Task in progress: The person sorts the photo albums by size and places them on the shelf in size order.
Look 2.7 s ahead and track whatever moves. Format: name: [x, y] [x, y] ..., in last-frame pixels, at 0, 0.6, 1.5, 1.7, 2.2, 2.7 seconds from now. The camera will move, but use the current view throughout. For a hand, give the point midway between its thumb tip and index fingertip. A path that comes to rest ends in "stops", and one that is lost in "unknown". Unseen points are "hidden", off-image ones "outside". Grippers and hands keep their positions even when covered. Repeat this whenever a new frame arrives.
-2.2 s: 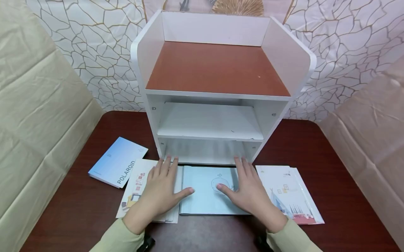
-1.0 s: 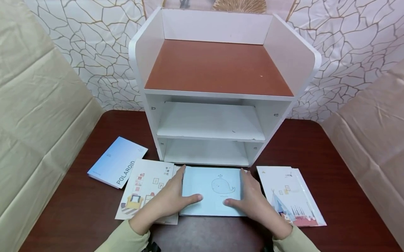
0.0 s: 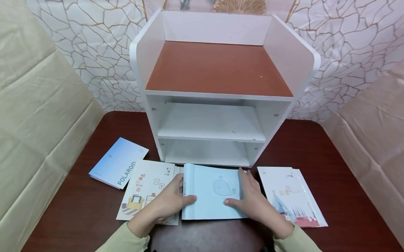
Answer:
light blue whale album: [215, 193] [211, 184] [215, 169] [218, 157] [222, 127] [220, 118]
left hand: [198, 184] [191, 176] [184, 164] [183, 157] [182, 145] [180, 135]
right hand: [236, 182] [246, 173] [246, 168] [252, 156] [262, 130] [261, 128]

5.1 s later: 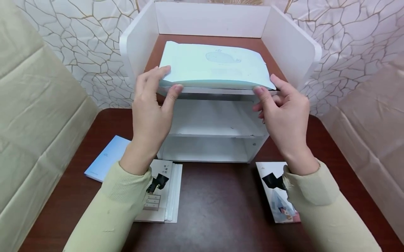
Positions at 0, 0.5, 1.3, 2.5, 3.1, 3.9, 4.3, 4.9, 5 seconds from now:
white album with yellow armchair picture: [152, 191] [152, 191] [152, 191] [152, 191] [152, 192] [163, 195] [173, 195] [181, 182] [184, 177]
left hand: [180, 77] [172, 110] [161, 169] [150, 178] [150, 178] [156, 179] [163, 179] [173, 178] [176, 180]
right hand: [265, 82] [259, 108] [202, 165] [190, 177] [185, 180] [189, 184] [195, 180] [203, 170] [206, 167]

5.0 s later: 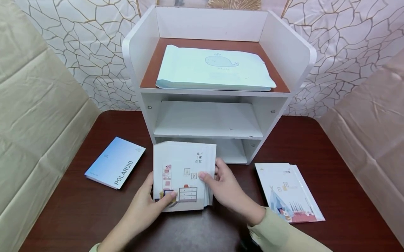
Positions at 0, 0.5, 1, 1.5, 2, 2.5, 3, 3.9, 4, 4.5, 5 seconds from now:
white album with yellow armchair picture: [184, 176] [190, 162] [189, 158] [185, 148] [182, 142] [181, 136] [182, 127] [182, 118] stops
left hand: [176, 181] [182, 175] [181, 170] [176, 160] [172, 155] [171, 152] [173, 141] [173, 135] [173, 134] [173, 134] [186, 146]
right hand: [205, 167] [214, 154] [214, 151] [206, 165] [207, 163] [205, 156] [204, 148] [203, 142] [202, 141] [203, 140] [228, 153]

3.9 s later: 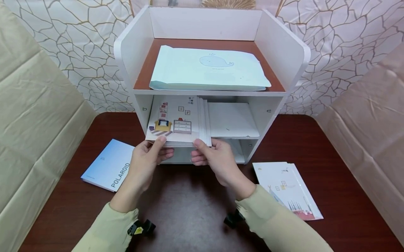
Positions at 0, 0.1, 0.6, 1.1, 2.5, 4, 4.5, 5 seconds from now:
left hand: [169, 136] [169, 135] [169, 135] [183, 147] [268, 199] [272, 206] stops
right hand: [199, 143] [199, 141] [199, 140] [225, 153] [295, 182] [298, 183] [297, 185] [295, 182]

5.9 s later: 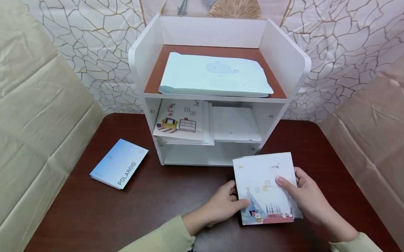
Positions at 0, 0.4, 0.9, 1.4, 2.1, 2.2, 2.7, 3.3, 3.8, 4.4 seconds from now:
white album with teepee picture: [266, 189] [254, 180] [239, 165] [235, 159] [232, 152] [232, 151] [233, 143] [234, 141] [232, 130] [231, 122]
left hand: [252, 192] [244, 190] [235, 181] [230, 174] [228, 166] [228, 164] [225, 161] [224, 156] [224, 148] [225, 141]
right hand: [281, 174] [271, 167] [258, 155] [254, 148] [250, 168] [250, 169] [254, 160] [253, 158] [250, 149] [249, 143]

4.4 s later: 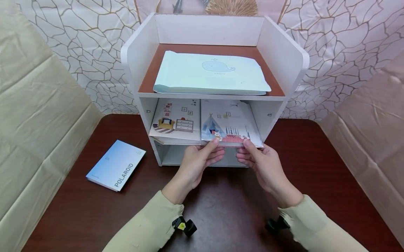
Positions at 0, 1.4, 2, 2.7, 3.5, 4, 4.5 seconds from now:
small blue Polaroid album: [116, 165] [116, 165] [118, 166] [124, 167] [128, 170] [125, 174] [137, 187]
left hand: [222, 141] [160, 158] [121, 150] [124, 162] [123, 168] [122, 170] [132, 181]
right hand: [248, 143] [190, 169] [158, 168] [148, 171] [146, 173] [147, 173] [155, 178]

